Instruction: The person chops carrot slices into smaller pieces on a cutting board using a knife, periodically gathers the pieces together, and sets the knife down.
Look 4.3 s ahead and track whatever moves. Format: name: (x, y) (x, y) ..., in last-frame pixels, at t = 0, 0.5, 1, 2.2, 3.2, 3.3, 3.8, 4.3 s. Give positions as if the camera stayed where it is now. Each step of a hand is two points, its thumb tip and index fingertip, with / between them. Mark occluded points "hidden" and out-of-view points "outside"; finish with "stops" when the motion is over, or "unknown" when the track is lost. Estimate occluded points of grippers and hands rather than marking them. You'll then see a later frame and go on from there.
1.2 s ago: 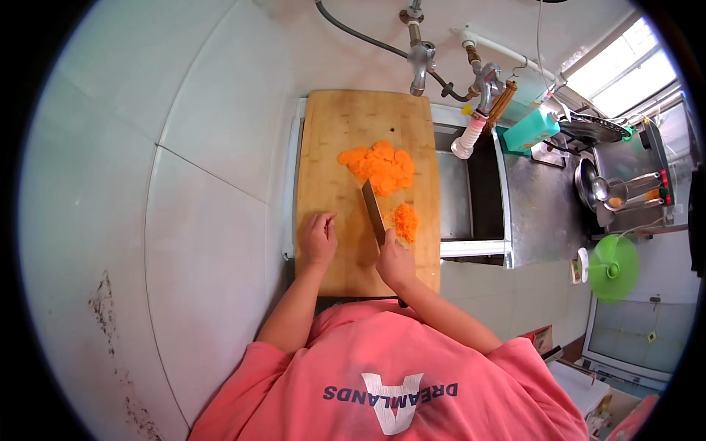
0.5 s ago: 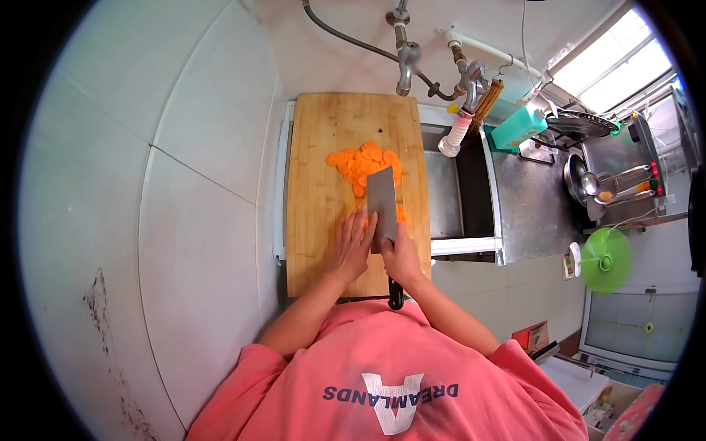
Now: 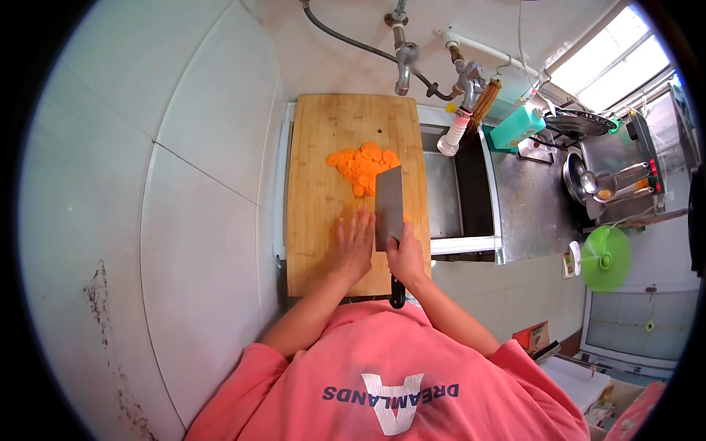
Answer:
cleaver with black handle: (390, 219) (386, 215) (382, 239) (390, 242) (393, 248) (387, 249) (390, 236) (381, 243)
left hand: (361, 248)/(372, 213) (346, 224)/(344, 199) (361, 216)/(348, 188) (380, 231)/(362, 187) (352, 203)/(346, 189) (342, 199)/(338, 194) (339, 216)/(335, 215) (341, 211)/(334, 220)
right hand: (391, 239)/(400, 233) (393, 237)/(400, 226) (409, 238)/(408, 235) (419, 241)/(419, 238) (423, 255)/(424, 250) (414, 261)/(415, 257) (403, 263)/(410, 261) (393, 271)/(401, 267)

